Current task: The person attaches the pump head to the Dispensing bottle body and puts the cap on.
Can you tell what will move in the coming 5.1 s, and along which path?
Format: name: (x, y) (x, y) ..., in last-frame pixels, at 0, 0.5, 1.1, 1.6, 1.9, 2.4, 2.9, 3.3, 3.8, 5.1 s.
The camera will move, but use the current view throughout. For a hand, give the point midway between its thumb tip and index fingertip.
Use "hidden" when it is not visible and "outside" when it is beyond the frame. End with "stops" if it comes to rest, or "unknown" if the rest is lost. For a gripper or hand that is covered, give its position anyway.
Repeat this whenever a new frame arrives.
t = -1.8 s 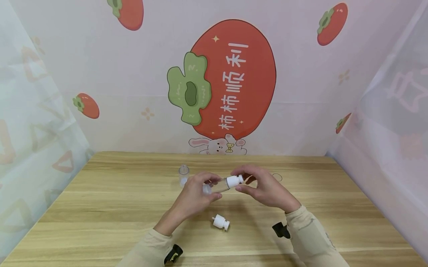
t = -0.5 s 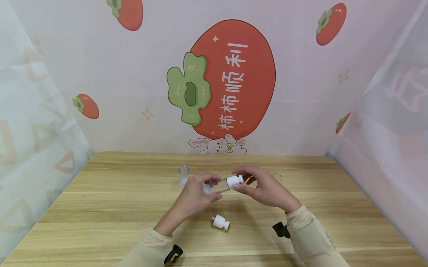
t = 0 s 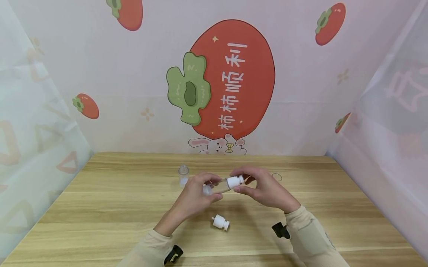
clear plastic cap: hidden hidden hidden (262, 179) (262, 179) (262, 179) (261, 178) (262, 178) (261, 177) (254, 170)
right hand: (229, 185) (229, 185) (231, 183) (253, 168) (257, 166) (256, 172) (254, 176) (254, 178) (257, 179) (254, 168)

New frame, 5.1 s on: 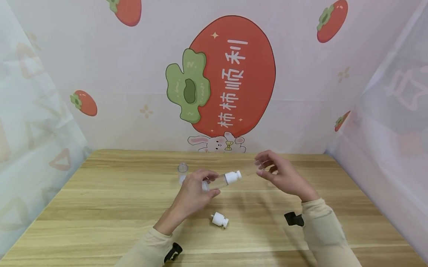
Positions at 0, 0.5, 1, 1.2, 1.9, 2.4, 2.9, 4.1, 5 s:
white pump head: (233, 177) (232, 176) (233, 176) (233, 176) (235, 177) (234, 177) (233, 177) (218, 167) (213, 162)
clear plastic cap: (254, 168) (252, 168) (246, 172) (244, 173) (237, 177) (236, 177) (235, 176) (219, 164) (213, 160)
left hand: (215, 185) (215, 185) (216, 185) (216, 185) (218, 186) (217, 186) (217, 185) (209, 180) (210, 171)
right hand: (253, 167) (252, 169) (247, 172) (244, 174) (237, 178) (234, 177) (233, 178) (236, 183) (231, 199)

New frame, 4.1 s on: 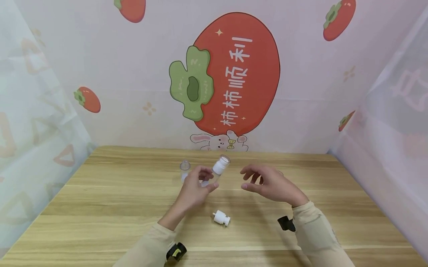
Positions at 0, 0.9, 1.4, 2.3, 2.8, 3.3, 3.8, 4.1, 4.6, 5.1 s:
clear bottle body: (212, 179) (215, 176) (215, 171) stops
white pump head: (221, 165) (215, 161) (216, 158) stops
clear plastic cap: (222, 163) (216, 158) (216, 156) stops
left hand: (211, 178) (212, 170) (212, 166) (212, 163) (200, 154) (183, 158) (182, 165) (184, 168) (183, 170) (185, 166)
right hand: (238, 182) (233, 198) (235, 201) (232, 201) (226, 202) (221, 202) (221, 202) (221, 203) (216, 208) (215, 215)

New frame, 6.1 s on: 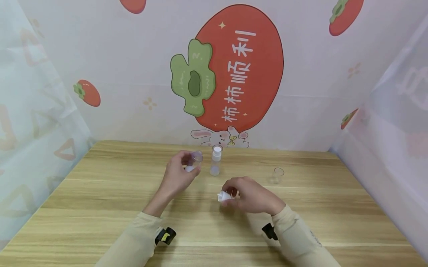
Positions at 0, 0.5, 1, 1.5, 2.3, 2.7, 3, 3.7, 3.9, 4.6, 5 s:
clear bottle body: (194, 161) (204, 169) (211, 174) (212, 176) (213, 175) (213, 175) (213, 175) (214, 177) stops
white pump head: (225, 196) (236, 181) (240, 176) (242, 174) (243, 171) (243, 170) (242, 168) (239, 169) (237, 170) (235, 172) (234, 173)
left hand: (194, 163) (204, 171) (211, 176) (210, 177) (210, 178) (210, 179) (210, 179) (212, 180) (212, 181) (214, 182) (215, 182)
right hand: (220, 201) (231, 185) (234, 181) (234, 178) (235, 175) (236, 174) (236, 171) (233, 173) (232, 174) (230, 176) (229, 177)

